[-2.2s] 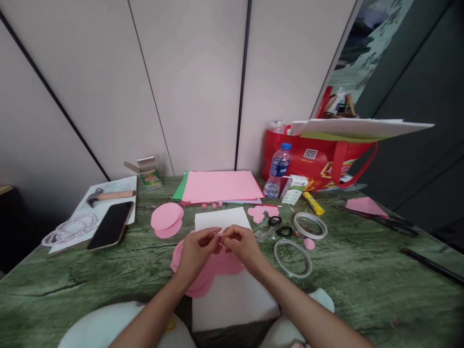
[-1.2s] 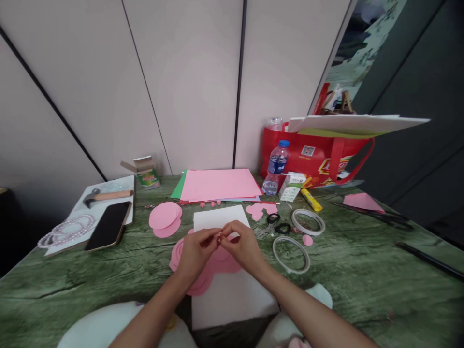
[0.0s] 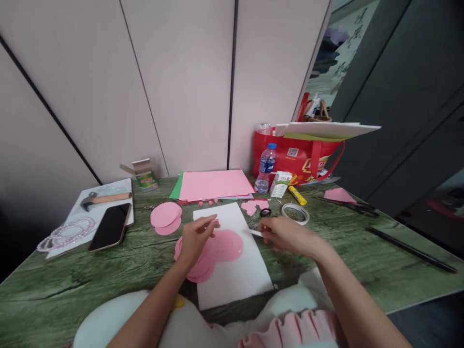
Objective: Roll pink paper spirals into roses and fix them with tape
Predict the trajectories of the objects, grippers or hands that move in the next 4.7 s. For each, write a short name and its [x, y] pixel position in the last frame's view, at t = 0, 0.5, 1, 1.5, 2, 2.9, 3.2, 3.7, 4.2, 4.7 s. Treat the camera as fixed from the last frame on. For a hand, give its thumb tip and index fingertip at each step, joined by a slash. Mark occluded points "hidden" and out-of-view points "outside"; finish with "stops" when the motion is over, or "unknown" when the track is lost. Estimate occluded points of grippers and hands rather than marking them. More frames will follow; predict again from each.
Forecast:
small rolled pink paper rose: [215, 221] [207, 217] [203, 214] [204, 215] [202, 213] [196, 213] [195, 212] [198, 214] [199, 212] [204, 213]
thin white tape roll: [260, 234] [209, 227] [210, 223] [211, 223] [211, 225] [206, 227] [207, 225] [207, 223] [209, 223] [213, 226]
small black-handled scissors: [265, 215] [265, 215] [265, 215] [265, 215] [265, 215] [252, 203] [236, 224] [225, 232] [234, 223] [244, 223]
left hand: [216, 223]/[218, 216] [209, 219]/[210, 212] [205, 218]/[205, 209] [206, 218]/[206, 210] [204, 218]/[203, 210] [197, 213]/[193, 208] [197, 214]/[193, 208] [200, 217]/[199, 209] [200, 216]/[198, 209] [204, 219]/[204, 211]
right hand: [268, 236]/[263, 241] [219, 220]/[214, 217] [217, 228]/[216, 222] [220, 227]/[216, 224] [243, 210]/[235, 204] [255, 208]/[248, 198] [228, 246]/[224, 223] [219, 249]/[222, 239] [229, 231]/[231, 224] [251, 230]/[242, 220]

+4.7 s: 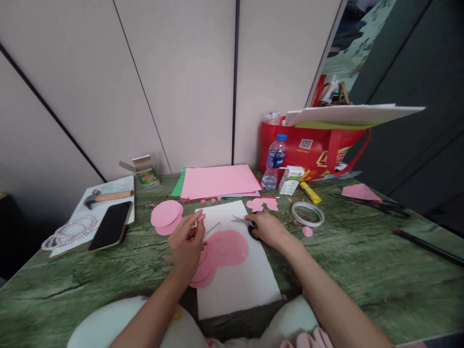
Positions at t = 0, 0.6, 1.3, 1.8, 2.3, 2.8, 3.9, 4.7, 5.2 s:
small rolled pink paper rose: [202, 216] [201, 215] [211, 219] [215, 220] [215, 221] [221, 227] [218, 222] stops
thin white tape roll: [211, 231] [246, 224] [287, 230] stops
small black-handled scissors: [249, 224] [259, 218] stops
left hand: [203, 222]/[203, 213] [201, 218]/[200, 210] [209, 218]/[211, 213] [212, 221]/[214, 218] [213, 222]/[216, 220] [218, 227]/[224, 226] [215, 223]/[218, 219] stops
right hand: [257, 232]/[247, 221] [247, 211]/[239, 206] [239, 216]/[237, 216] [239, 215]/[239, 221] [236, 206]/[239, 217] [226, 228]/[227, 233] [226, 223]/[226, 223] [221, 222]/[218, 224] [223, 223]/[219, 227]

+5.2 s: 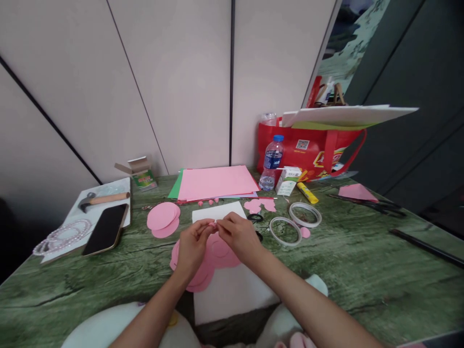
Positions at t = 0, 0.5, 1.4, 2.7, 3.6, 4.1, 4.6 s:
left hand: [215, 226]/[215, 222] [217, 229]/[216, 225] [216, 229]/[216, 226] [212, 225]/[213, 223] [216, 231]/[218, 228] [217, 232]/[220, 229] [218, 232]/[222, 229]
right hand: [220, 225]/[216, 229] [219, 228]/[219, 232] [220, 229]/[216, 231] [260, 203]/[258, 203] [225, 231]/[221, 232] stops

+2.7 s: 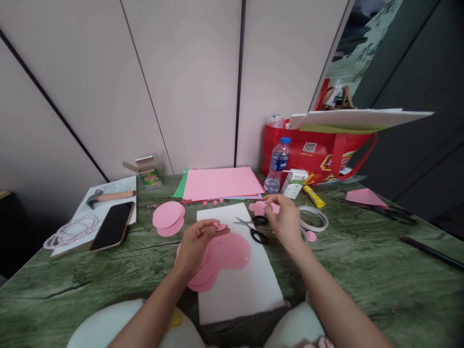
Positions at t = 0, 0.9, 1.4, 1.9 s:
left hand: [219, 225]/[219, 223] [223, 231]/[225, 228] [223, 232]/[227, 229] [224, 232]/[229, 229]
right hand: [267, 205]/[264, 204] [231, 231]/[227, 232] stops

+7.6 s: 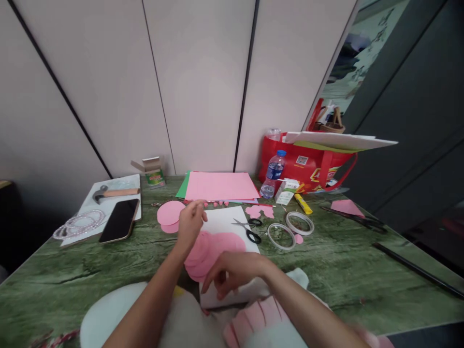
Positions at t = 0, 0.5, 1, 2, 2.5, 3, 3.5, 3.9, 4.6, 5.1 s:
pink paper spiral: [231, 245] [231, 245] [228, 248] [225, 219] [221, 217] [223, 228] [221, 233] [220, 242] stops
left hand: [204, 206]/[208, 203] [207, 232]/[210, 230] [221, 241]/[220, 231] [221, 225]/[216, 203] [216, 216]/[220, 217] [221, 220]/[223, 217] [219, 218]/[220, 221] [223, 223]/[221, 226] [223, 222]/[223, 225] [220, 219]/[218, 226]
right hand: [218, 295]/[204, 295] [231, 232]/[229, 232] [229, 238]/[230, 234] [229, 221]/[230, 212] [236, 209]/[231, 213] [228, 223]/[225, 216] [227, 224]/[226, 212] [224, 228]/[221, 227] [224, 222]/[226, 230] [227, 219]/[223, 224]

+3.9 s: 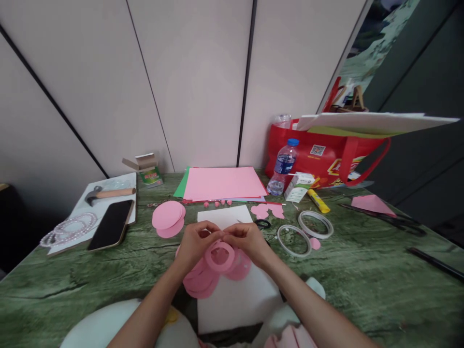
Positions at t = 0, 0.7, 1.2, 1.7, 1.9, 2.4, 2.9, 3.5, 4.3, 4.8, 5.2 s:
left hand: [223, 231]/[221, 233] [223, 229]/[223, 233] [219, 225]/[217, 233] [223, 228]/[219, 233] [223, 230]/[218, 235] [223, 228]/[220, 233] [221, 228]/[219, 233] [223, 228]/[220, 234] [224, 229]/[221, 234] [225, 230]/[224, 237] [226, 234]/[227, 241]
right hand: [224, 237]/[221, 235] [224, 230]/[227, 238] [228, 226]/[223, 230] [225, 233]/[222, 231] [225, 233]/[222, 231] [226, 231]/[223, 231] [227, 230]/[222, 230] [228, 233]/[225, 220] [229, 231]/[227, 219] [228, 233]/[229, 219] [225, 239]/[225, 223]

